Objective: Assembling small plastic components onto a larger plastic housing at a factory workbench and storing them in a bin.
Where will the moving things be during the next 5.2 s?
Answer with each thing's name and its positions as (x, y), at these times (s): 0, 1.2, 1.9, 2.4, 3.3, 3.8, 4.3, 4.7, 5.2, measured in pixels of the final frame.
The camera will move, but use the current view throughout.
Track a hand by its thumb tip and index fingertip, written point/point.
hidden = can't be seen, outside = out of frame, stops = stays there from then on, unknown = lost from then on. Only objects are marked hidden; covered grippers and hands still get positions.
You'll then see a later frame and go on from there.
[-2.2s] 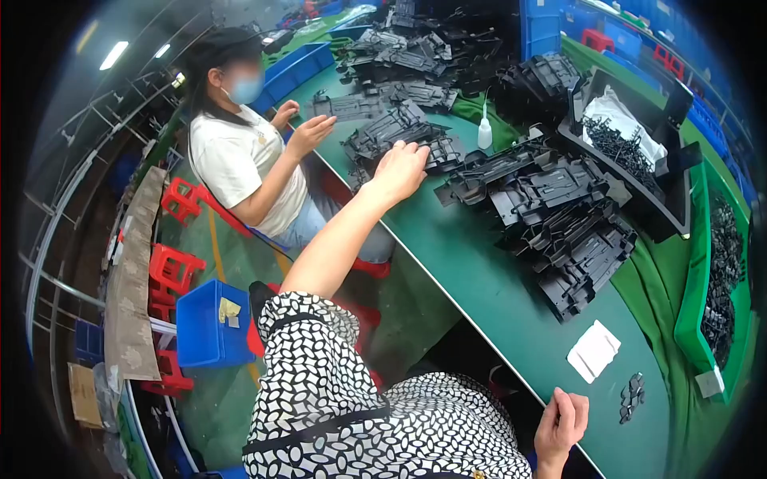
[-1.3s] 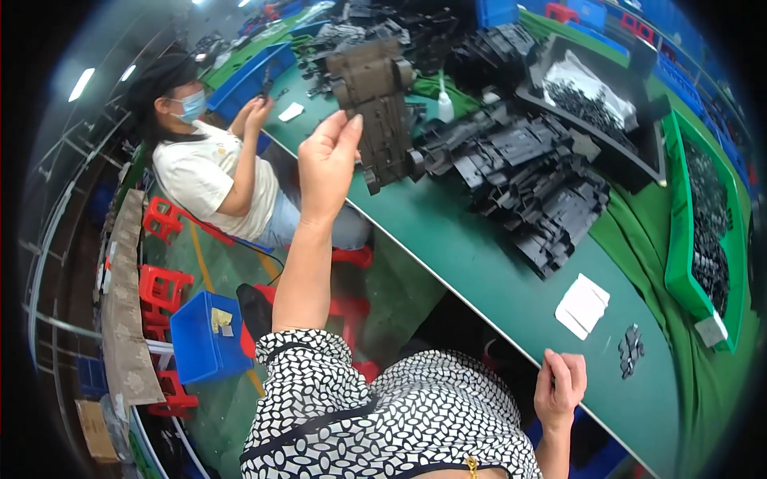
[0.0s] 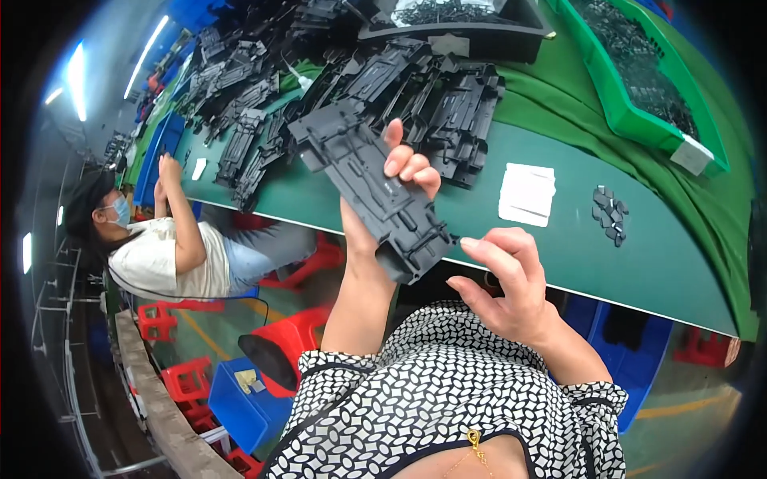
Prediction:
black plastic toy car chassis: (372, 189) (371, 188) (422, 221) (426, 242) (415, 187) (413, 187) (402, 184) stops
small black plastic piece: hidden hidden (429, 109) outside (589, 134) (601, 191) (536, 189) (526, 187) (528, 194)
left hand: (355, 148)/(399, 124) (365, 161)/(390, 133) (368, 200)/(458, 222) (415, 239)/(452, 253) (358, 203)/(427, 159) (367, 209)/(430, 164) (362, 209)/(430, 164) (362, 211)/(439, 171) (363, 209)/(441, 169)
right hand: (456, 282)/(468, 244) (429, 293)/(462, 227) (486, 282)/(522, 201) (526, 234)/(516, 203) (612, 206)/(612, 197) (616, 192)/(612, 184) (544, 186)/(544, 180) (533, 183)/(534, 179) (539, 198)/(538, 194)

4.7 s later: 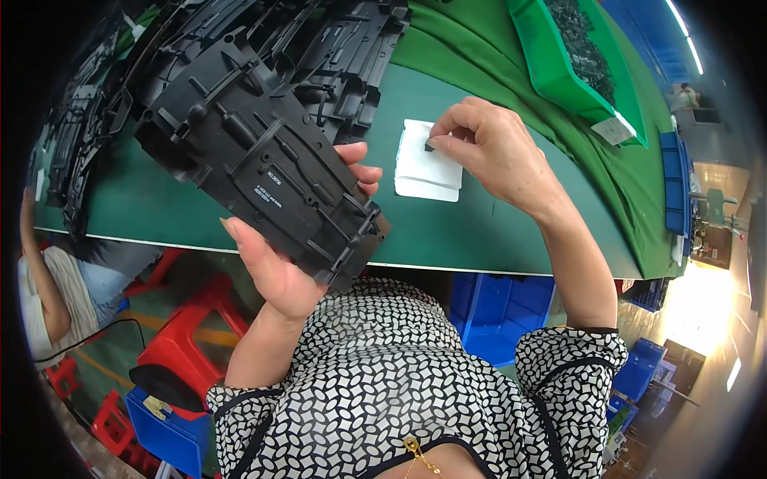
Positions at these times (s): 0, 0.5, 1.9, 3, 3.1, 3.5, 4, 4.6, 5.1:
black plastic toy car chassis: (266, 165) (265, 160) (276, 171) (262, 184) (264, 183) (268, 193) (275, 192) (287, 174) (281, 172)
small black plastic piece: (429, 146) (434, 157) (452, 155) (403, 257) (405, 259) (408, 265) (414, 267) hidden hidden
small black plastic piece: hidden hidden hidden hidden hidden hidden hidden (534, 163) (518, 153)
left hand: (209, 223)/(320, 136) (209, 221)/(324, 131) (212, 201)/(308, 127) (184, 257)/(334, 146) (191, 257)/(331, 143) (187, 274)/(339, 155) (192, 281)/(362, 167) (212, 221)/(316, 139) (209, 218)/(313, 137)
right hand: (447, 145)/(445, 138) (453, 164)/(453, 160) (473, 153)/(470, 156) (441, 274)/(431, 262) (443, 277)/(432, 265) (442, 277)/(433, 269) (446, 283)/(437, 273) (549, 164)/(548, 156) (528, 157)/(525, 146)

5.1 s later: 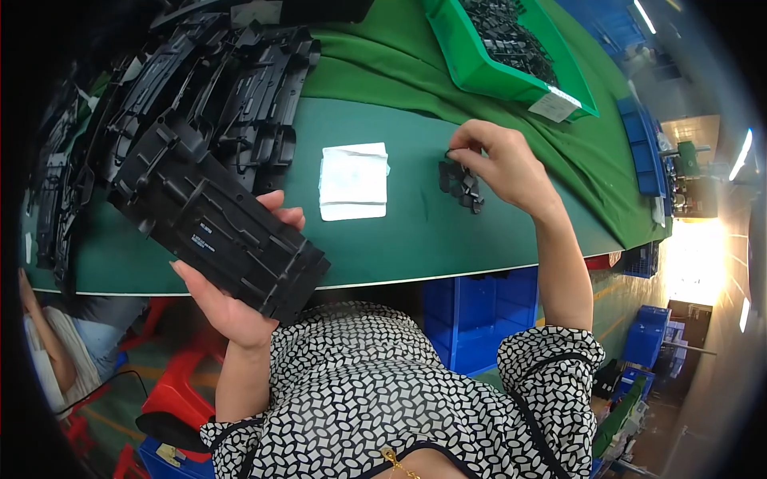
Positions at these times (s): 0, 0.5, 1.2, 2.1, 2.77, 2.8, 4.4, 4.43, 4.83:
black plastic toy car chassis: (216, 222) (212, 218) (217, 216) (220, 212) (220, 213) (220, 213) (237, 218) (238, 218) (247, 224)
small black plastic piece: (449, 154) (360, 157) (352, 170) (349, 174) (353, 163) (351, 166) (307, 320) stops
left hand: (166, 269)/(237, 185) (171, 260)/(248, 184) (174, 260)/(253, 181) (175, 258)/(257, 180) (174, 260)/(260, 183) (173, 260)/(261, 183) (173, 248)/(271, 179) (175, 245)/(272, 180) (183, 251)/(284, 181)
right hand: (461, 156)/(458, 145) (378, 160)/(379, 154) (372, 174)/(370, 167) (369, 177)/(371, 173) (372, 163)/(374, 160) (372, 164)/(375, 160) (335, 312)/(316, 317) (335, 311)/(317, 318) (354, 326)/(318, 316)

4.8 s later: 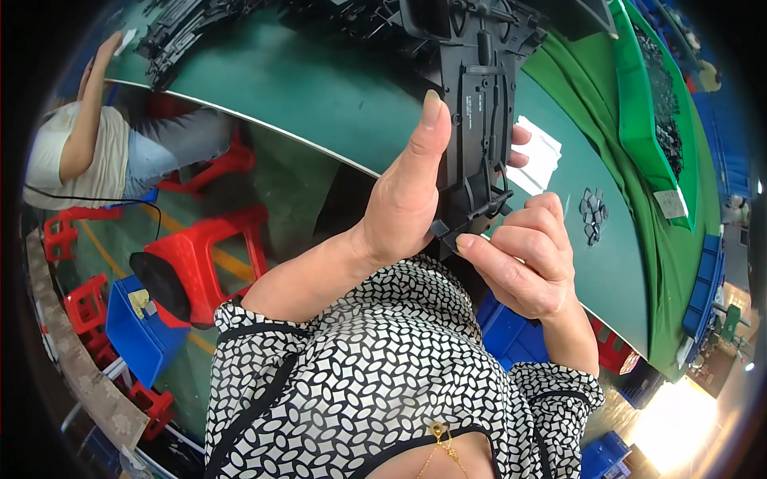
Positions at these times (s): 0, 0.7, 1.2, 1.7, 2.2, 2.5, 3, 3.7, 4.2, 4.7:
black plastic toy car chassis: (473, 120) (477, 102) (440, 111) (254, 63) outside outside outside outside outside outside
black plastic toy car chassis: hidden hidden hidden outside outside outside outside outside outside (258, 14)
left hand: (410, 91)/(508, 114) (421, 111)/(507, 126) (379, 89)/(489, 113) (197, 59)/(285, 39) unknown
right hand: (483, 268)/(475, 238) (480, 255)/(472, 235) (517, 262)/(537, 250) (593, 201)/(598, 198) (532, 65)/(524, 68) outside outside outside unknown

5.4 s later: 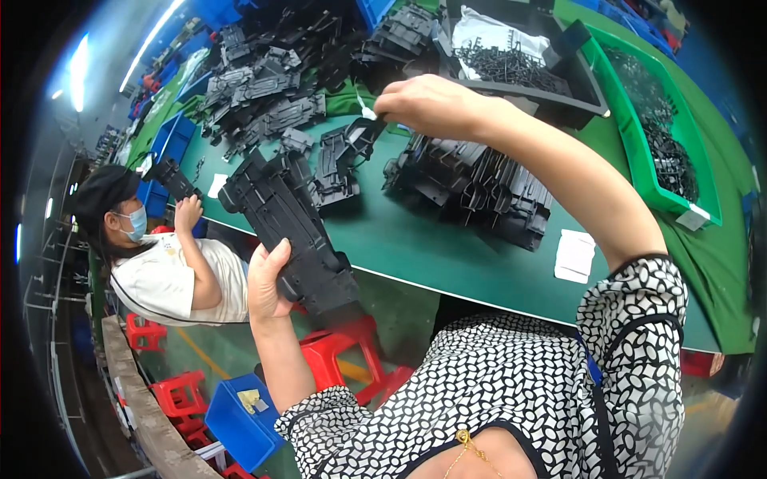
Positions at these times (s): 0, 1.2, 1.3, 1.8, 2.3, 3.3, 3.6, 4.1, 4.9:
black plastic toy car chassis: (288, 234) (378, 254) (369, 257) (318, 237) (366, 180) (341, 105) (352, 109) (384, 141) (398, 172)
black plastic toy car chassis: hidden (410, 236) (400, 239) (351, 221) (407, 170) (370, 112) (378, 113) (398, 137) (414, 174)
black plastic toy car chassis: (434, 162) (461, 151) (454, 152) (524, 111) (471, 159) (388, 119) (401, 122) (417, 125) (444, 151)
stack of black plastic chassis: (477, 186) (477, 186) (477, 186) (477, 186) (477, 186) (477, 186) (481, 184) (493, 190) (505, 199)
left hand: (288, 243)/(299, 222) (365, 267)/(395, 230) (366, 272)/(388, 235) (314, 255)/(338, 214) (354, 186)/(375, 158) (350, 115)/(348, 104) (364, 115)/(356, 110) (403, 138)/(379, 135) (436, 159)/(407, 151)
right hand: (402, 119)/(393, 114) (506, 156)/(483, 137) (498, 147)/(474, 133) (539, 125)/(547, 132) (484, 179)/(484, 180) (450, 151)/(434, 147) (436, 152)/(422, 152) (454, 168)/(443, 169) (482, 174)/(471, 176)

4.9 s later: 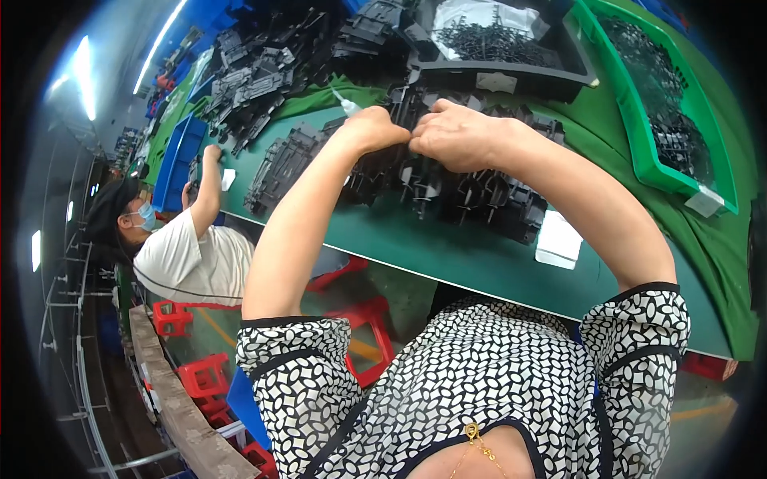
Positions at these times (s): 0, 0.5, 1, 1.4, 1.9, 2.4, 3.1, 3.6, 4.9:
black plastic toy car chassis: (372, 156) (369, 145) (379, 142) (380, 153) (374, 160) (366, 173) (371, 162) (374, 146) (357, 137)
black plastic toy car chassis: (391, 156) (388, 138) (396, 142) (398, 148) (394, 154) (384, 164) (389, 156) (393, 139) (386, 129)
black plastic toy car chassis: (407, 132) (403, 141) (413, 143) (414, 150) (409, 149) (403, 160) (407, 154) (415, 139) (412, 127)
stack of black plastic chassis: (473, 174) (472, 160) (470, 156) (461, 156) (452, 155) (453, 161) (451, 159) (458, 140) (472, 123)
left hand: (405, 140)/(381, 135) (391, 137)/(367, 136) (408, 129)/(365, 125) (410, 131)/(367, 124) (395, 131)/(365, 134) (393, 146)/(345, 128) (395, 134)/(387, 147) (404, 141)/(358, 128) (415, 176)/(342, 162)
right hand: (448, 150)/(438, 154) (552, 158)/(556, 160) (524, 145)/(521, 151) (499, 151)/(499, 154) (473, 154)/(482, 152) (480, 161)/(486, 146) (486, 143)/(486, 154) (480, 155)/(493, 125) (482, 175)/(505, 134)

